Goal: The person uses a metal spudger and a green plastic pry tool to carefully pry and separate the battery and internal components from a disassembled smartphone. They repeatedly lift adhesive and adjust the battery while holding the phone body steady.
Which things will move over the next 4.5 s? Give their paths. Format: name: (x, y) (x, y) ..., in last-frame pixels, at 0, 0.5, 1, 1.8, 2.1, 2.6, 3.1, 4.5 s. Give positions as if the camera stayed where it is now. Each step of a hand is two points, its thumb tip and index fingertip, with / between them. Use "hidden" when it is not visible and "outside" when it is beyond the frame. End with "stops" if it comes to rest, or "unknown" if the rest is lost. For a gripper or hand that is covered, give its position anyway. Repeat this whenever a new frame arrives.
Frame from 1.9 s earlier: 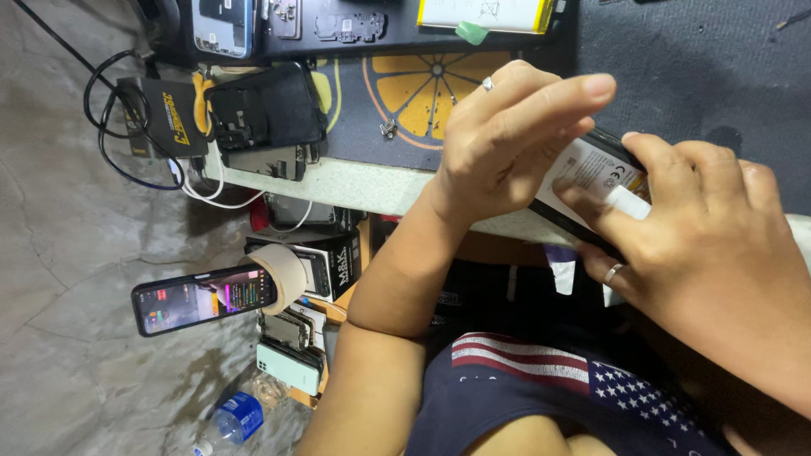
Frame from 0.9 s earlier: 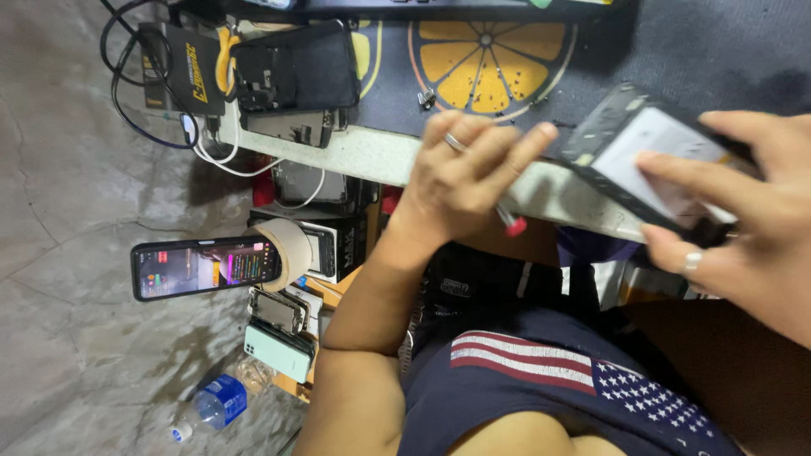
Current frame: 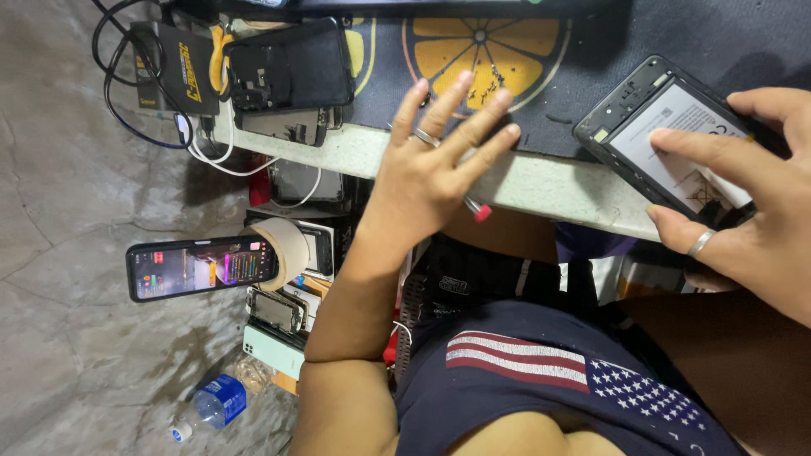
opened black smartphone with white battery: (684, 152) (677, 162) (677, 155) (679, 160) (688, 153) (686, 158) (685, 157) (687, 169)
screwdriver with red cap: (464, 199) (504, 214) (542, 219) (558, 204) (551, 193) (551, 199) (550, 216) (556, 209)
left hand: (475, 147)/(502, 119) (532, 152)/(565, 112) (557, 168)/(613, 122) (570, 147)/(597, 100) (575, 147)/(594, 104) (562, 157)/(577, 123) (555, 174)/(573, 140) (566, 167)/(585, 125)
right hand: (662, 215)/(673, 136) (663, 219)/(668, 148) (659, 209)/(656, 146) (655, 224)/(650, 148) (657, 217)/(648, 139) (659, 228)/(652, 148) (658, 224)/(651, 145) (648, 238)/(650, 156)

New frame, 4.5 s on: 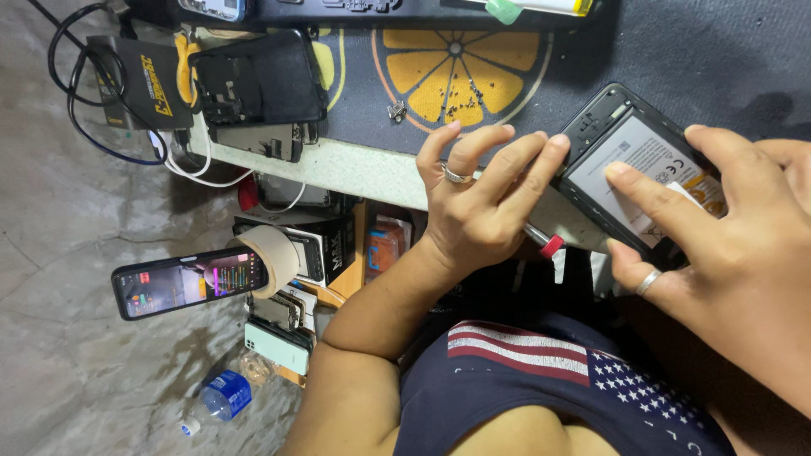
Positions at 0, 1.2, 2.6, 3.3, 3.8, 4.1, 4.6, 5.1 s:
opened black smartphone with white battery: (659, 184) (654, 179) (634, 169) (681, 165) (689, 151) (686, 155) (684, 153) (657, 155)
screwdriver with red cap: (525, 229) (510, 218) (507, 227) outside outside stops
left hand: (534, 184)/(552, 142) (543, 180)/(546, 168) (518, 177)/(550, 164) outside outside outside outside outside
right hand: (622, 251)/(620, 172) (631, 234)/(631, 155) (621, 233)/(625, 160) (627, 220)/(579, 173) (623, 229)/(617, 190) (619, 229)/(600, 184) (619, 223)/(611, 193) (599, 214)/(598, 198)

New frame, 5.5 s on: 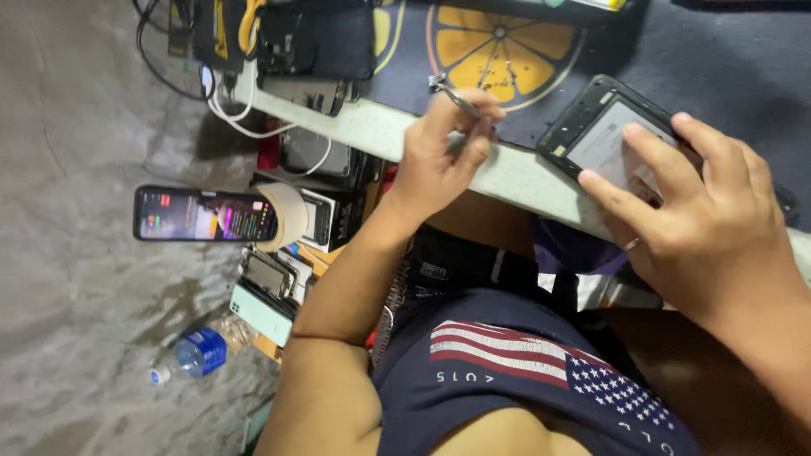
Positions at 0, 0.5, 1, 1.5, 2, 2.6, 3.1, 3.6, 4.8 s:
opened black smartphone with white battery: (653, 158) (660, 178) (659, 201) (660, 218) (665, 226) (666, 227) (665, 228) (667, 227) (675, 227)
flat metal spudger: (459, 100) (434, 134) (485, 217) (527, 230) (530, 229) (537, 239) (536, 253) (544, 271) (551, 277)
left hand: (487, 125)/(482, 100) (481, 125)/(468, 106) (533, 194)/(525, 183) (584, 222)/(578, 207) (579, 223)/(584, 210) (585, 228)/(592, 213) (591, 226)/(601, 215) (599, 234)/(604, 220) (606, 241)/(613, 224)
right hand: (618, 210)/(589, 177) (639, 249)/(686, 141) (648, 219)/(690, 149) (636, 234)/(774, 167) (679, 238)/(748, 168) (698, 224)/(744, 174) (640, 237)/(689, 185) (643, 238)/(727, 172) (648, 242)/(732, 177)

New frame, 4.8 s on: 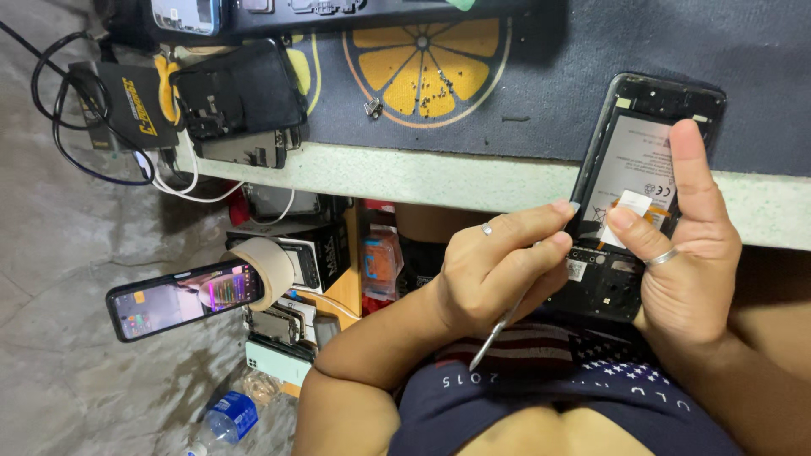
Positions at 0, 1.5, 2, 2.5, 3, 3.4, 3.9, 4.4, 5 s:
flat metal spudger: (520, 295) (525, 277) (521, 282) (513, 277) (515, 266) (515, 261) (517, 263) (517, 260) (515, 251)
left hand: (565, 240)/(563, 227) (562, 234)/(563, 218) (566, 234)/(567, 217) (559, 228)/(560, 219) (559, 221)/(560, 215) (558, 219)/(558, 210) (560, 216)/(561, 206) (564, 213)/(565, 206) (568, 210)/(560, 206)

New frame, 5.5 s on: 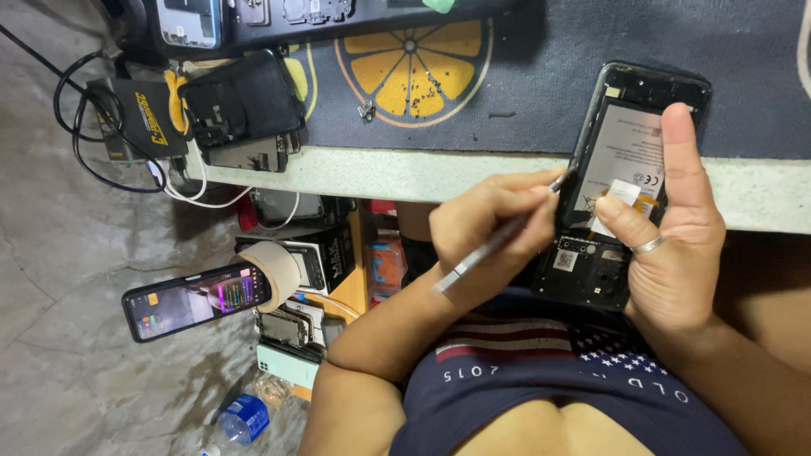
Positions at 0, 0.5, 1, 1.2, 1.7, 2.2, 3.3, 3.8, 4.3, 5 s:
opened black smartphone with white battery: (623, 186) (627, 184) (628, 182) (628, 185) (625, 186) (625, 184) (624, 188) (622, 187) (620, 185) (611, 161)
flat metal spudger: (502, 234) (508, 244) (518, 249) (510, 272) (508, 282) (521, 278) (523, 303) (520, 294) (493, 269) (467, 241)
left hand: (554, 201)/(538, 192) (557, 206)/(538, 200) (558, 209)/(544, 209) (551, 225)/(538, 224) (552, 231)/(538, 226) (556, 227)/(549, 215) (563, 245)/(559, 225) (551, 238)/(555, 211) (550, 204)/(552, 188) (484, 224)/(507, 189)
right hand: (603, 209)/(673, 116) (600, 205)/(673, 116) (599, 204)/(671, 117) (600, 204)/(671, 119) (595, 204)/(668, 120) (594, 203)/(666, 118) (592, 205)/(668, 122) (590, 205)/(659, 122) (590, 204)/(659, 124) (598, 236)/(700, 118)

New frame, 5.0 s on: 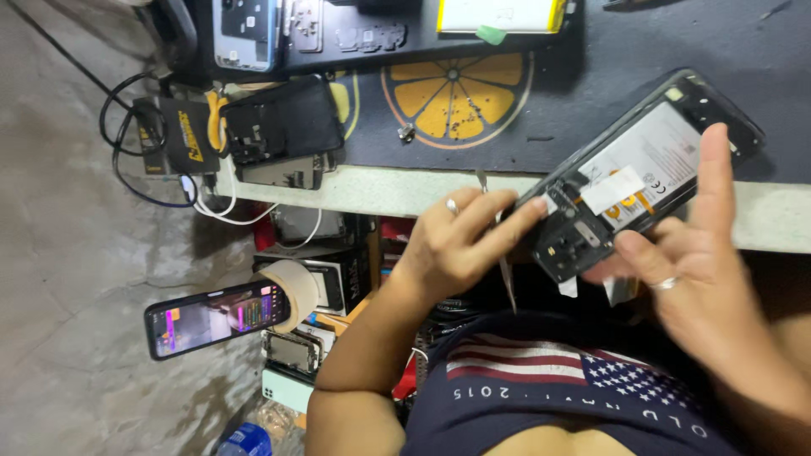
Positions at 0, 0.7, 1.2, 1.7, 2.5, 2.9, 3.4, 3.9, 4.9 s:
opened black smartphone with white battery: (637, 175) (623, 167) (621, 181) (619, 179) (620, 180) (622, 180) (621, 182) (622, 184) (624, 190)
flat metal spudger: (499, 247) (413, 208) (490, 213) (490, 219) (490, 215) (490, 211) (495, 205) (520, 192) (516, 215)
left hand: (514, 232)/(541, 198) (476, 211)/(493, 168) (533, 199)/(539, 181) (535, 201)/(536, 187) (541, 193)/(534, 183) (540, 196)/(533, 184) (546, 191)/(537, 179) (568, 169)/(555, 169) (563, 191)/(560, 181)
right hand: (627, 243)/(719, 137) (586, 238)/(581, 179) (583, 250)/(577, 195) (595, 251)/(584, 193) (597, 253)/(586, 197) (597, 255)/(586, 197) (598, 257)/(588, 200) (599, 252)/(589, 195) (615, 256)/(596, 207)

